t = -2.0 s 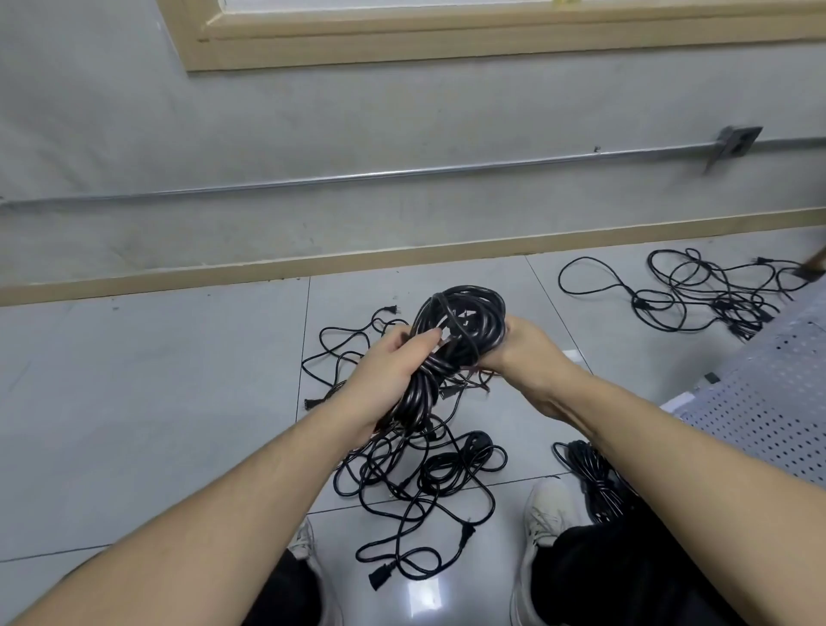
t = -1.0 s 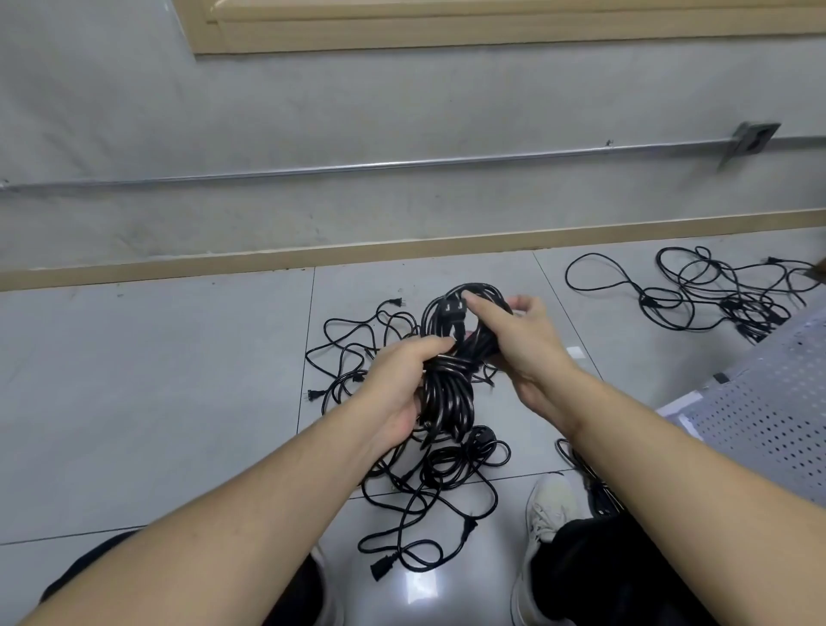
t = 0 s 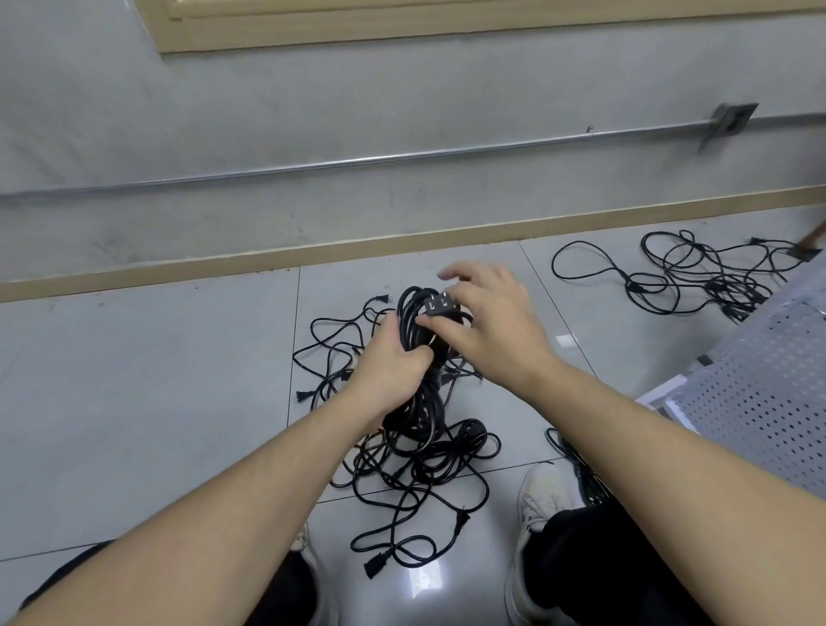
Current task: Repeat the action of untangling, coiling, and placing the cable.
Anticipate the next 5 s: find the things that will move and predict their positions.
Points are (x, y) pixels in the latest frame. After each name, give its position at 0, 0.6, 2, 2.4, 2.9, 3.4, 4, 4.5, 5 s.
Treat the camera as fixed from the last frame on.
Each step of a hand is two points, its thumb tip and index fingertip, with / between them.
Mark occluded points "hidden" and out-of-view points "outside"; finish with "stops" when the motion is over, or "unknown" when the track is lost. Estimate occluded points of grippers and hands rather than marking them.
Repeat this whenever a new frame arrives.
thick bundled black power cable: (422, 364) (407, 415) (566, 389) (600, 446) (572, 463) (564, 459) (541, 448) stops
long black power cable: (452, 449) (452, 449) (452, 449) (452, 449) (452, 449) (481, 440) (465, 452) (460, 435) (429, 356)
left hand: (426, 347)/(429, 326) (447, 402)/(440, 373) (551, 314)/(576, 363) (581, 396)/(600, 421) (556, 428)/(535, 443) (483, 418)/(488, 420) (448, 465)/(451, 458) (447, 434)/(437, 414) (456, 395)/(428, 354)
right hand: (420, 318)/(432, 315) (399, 346)/(421, 346) (584, 302)/(596, 337) (612, 377)/(605, 392) (606, 451)/(594, 444) (549, 429)/(541, 428) (481, 448)/(481, 425) (471, 408)/(472, 408) (431, 298)/(430, 293)

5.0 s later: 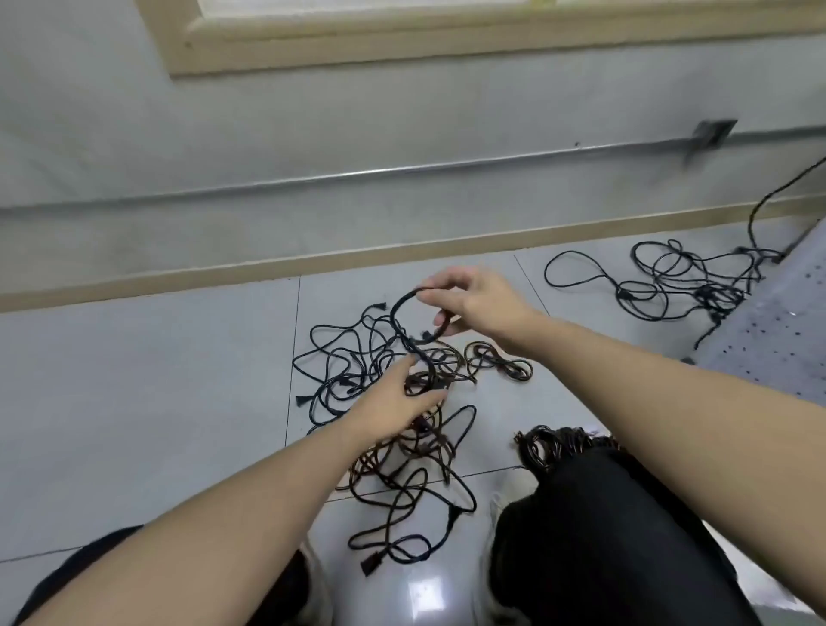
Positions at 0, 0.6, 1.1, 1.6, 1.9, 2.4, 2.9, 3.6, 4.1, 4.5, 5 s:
long black power cable: (421, 355) (338, 329) (321, 315) (301, 299) (317, 279) (406, 298) (347, 294) (340, 378) (369, 340) (333, 351) (359, 284)
left hand: (445, 391)/(420, 354) (338, 315)/(350, 328) (289, 287)/(305, 294) (252, 294)/(255, 293) (273, 315)/(284, 304) (411, 374)/(416, 393) (234, 272)/(267, 272) (276, 293)/(290, 326) (365, 424)/(396, 388) (319, 318)/(338, 327) (285, 279)/(331, 298)
right hand: (419, 297)/(418, 293) (372, 233)/(369, 248) (320, 382)/(340, 341) (347, 325)/(370, 347) (387, 292)/(393, 316) (399, 252)/(378, 283) (350, 353)/(357, 391) (344, 418)/(347, 405) (345, 289)/(330, 312) (371, 339)/(356, 334) (375, 302)/(365, 320)

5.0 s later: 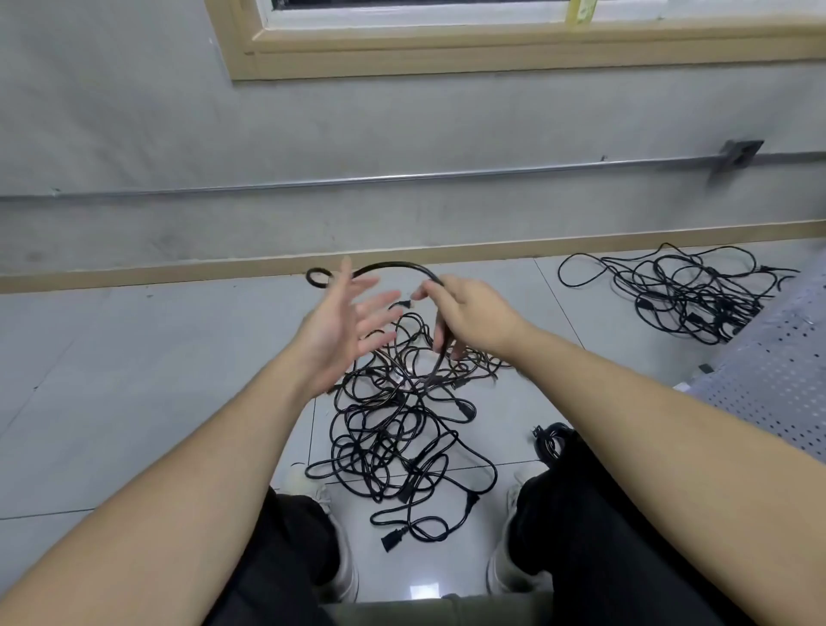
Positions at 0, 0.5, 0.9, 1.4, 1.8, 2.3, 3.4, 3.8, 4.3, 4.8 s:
long black power cable: (413, 267) (419, 312) (416, 297) (460, 294) (442, 317) (475, 305) (459, 313) (439, 313) (451, 290) (472, 341)
left hand: (354, 257)/(385, 280) (441, 326)/(451, 348) (382, 263)/(401, 274) (470, 365)/(475, 379) (424, 271)/(435, 277) (480, 352)/(475, 357) (452, 358)/(455, 357) (442, 319)/(452, 338) (427, 267)/(440, 273) (444, 362)/(452, 365)
right hand: (426, 284)/(416, 299) (458, 263)/(426, 279) (426, 334)/(422, 339) (466, 238)/(446, 245) (460, 378)/(432, 367) (468, 273)/(450, 278) (457, 280)/(442, 279) (478, 292)/(461, 289) (447, 323)/(450, 337) (479, 311)/(474, 323)

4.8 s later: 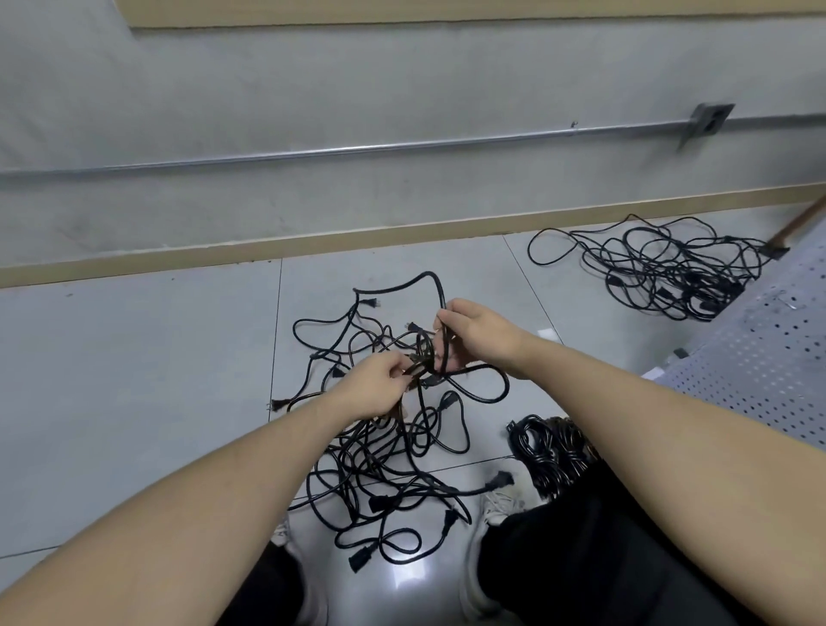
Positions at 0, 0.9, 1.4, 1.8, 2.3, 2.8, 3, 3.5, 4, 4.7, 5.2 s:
long black power cable: (435, 348) (440, 331) (438, 321) (449, 321) (478, 289) (408, 304) (386, 301) (424, 297) (422, 290) (415, 318) (429, 316)
left hand: (404, 372)/(414, 376) (389, 328)/(396, 355) (390, 347)/(402, 362) (378, 309)/(399, 313) (428, 379)/(447, 343) (396, 263)/(410, 274) (355, 240)/(381, 251) (422, 329)/(429, 353) (375, 244)/(414, 265) (420, 257)/(430, 293) (416, 278)/(424, 313)
right hand: (442, 314)/(437, 330) (487, 287)/(481, 309) (491, 275)/(483, 286) (481, 257)/(472, 272) (473, 255)/(467, 266) (428, 371)/(399, 338) (387, 353)/(382, 375) (471, 254)/(438, 258) (404, 311)/(388, 330) (453, 324)/(425, 327) (413, 318)/(399, 326)

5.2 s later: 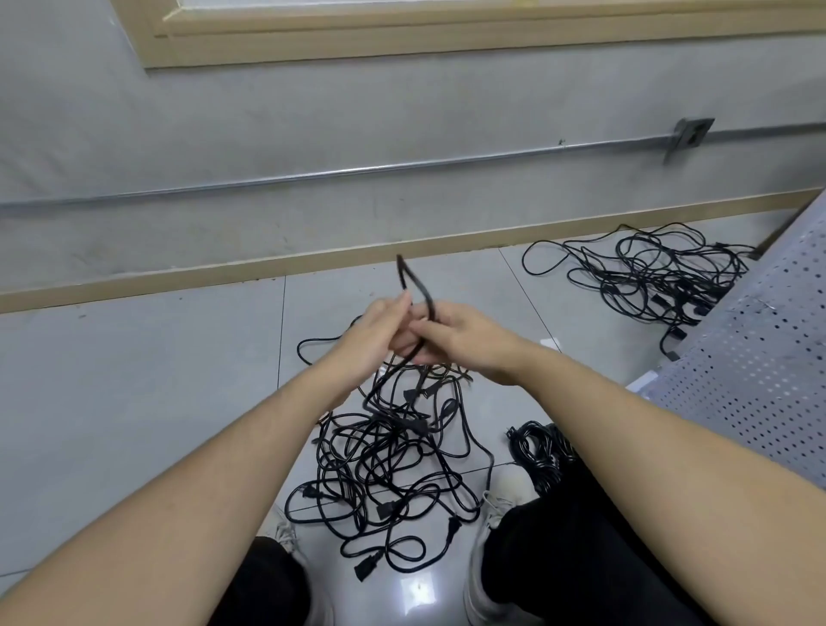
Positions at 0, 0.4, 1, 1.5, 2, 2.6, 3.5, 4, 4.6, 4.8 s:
long black power cable: (423, 323) (430, 310) (406, 284) (432, 259) (445, 300) (458, 316) (340, 308) (376, 313) (449, 331) (442, 329)
left hand: (410, 288)/(419, 321) (400, 315)/(392, 347) (396, 289)/(396, 319) (414, 302)/(425, 338) (449, 326)/(454, 347) (468, 352)/(469, 337) (339, 280)/(359, 280) (365, 290)/(384, 310) (452, 352)/(464, 344) (443, 348)/(455, 352)
right hand: (409, 325)/(396, 332) (467, 285)/(451, 287) (424, 296)/(427, 312) (453, 242)/(472, 282) (467, 248)/(447, 263) (494, 249)/(468, 267) (401, 393)/(441, 388) (459, 358)/(480, 371) (469, 281)/(490, 285) (450, 287)/(477, 295)

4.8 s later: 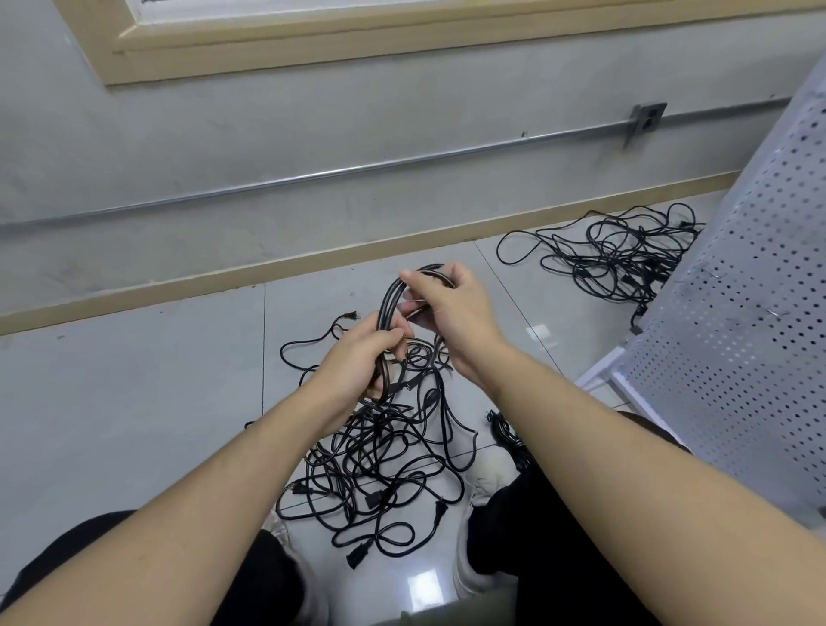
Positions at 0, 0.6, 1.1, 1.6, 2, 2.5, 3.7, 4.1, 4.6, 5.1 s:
long black power cable: (398, 314) (396, 311) (419, 323) (350, 287) (287, 288) (333, 304) (382, 297) (394, 314) (398, 311) (328, 288)
left hand: (400, 331)/(410, 333) (391, 309)/(381, 348) (428, 366)/(416, 356) (370, 285)/(367, 270) (297, 280)/(305, 273) (348, 297)/(338, 327) (386, 305)/(381, 332) (408, 324)/(389, 355) (414, 314)/(395, 343) (325, 258)/(331, 291)
right hand: (402, 274)/(428, 279) (410, 256)/(420, 275) (435, 249)/(449, 267) (382, 320)/(364, 338) (362, 370)/(397, 378) (379, 319)/(433, 323) (411, 232)/(413, 249) (429, 243)/(444, 258) (441, 247)/(425, 265) (360, 386)/(360, 384)

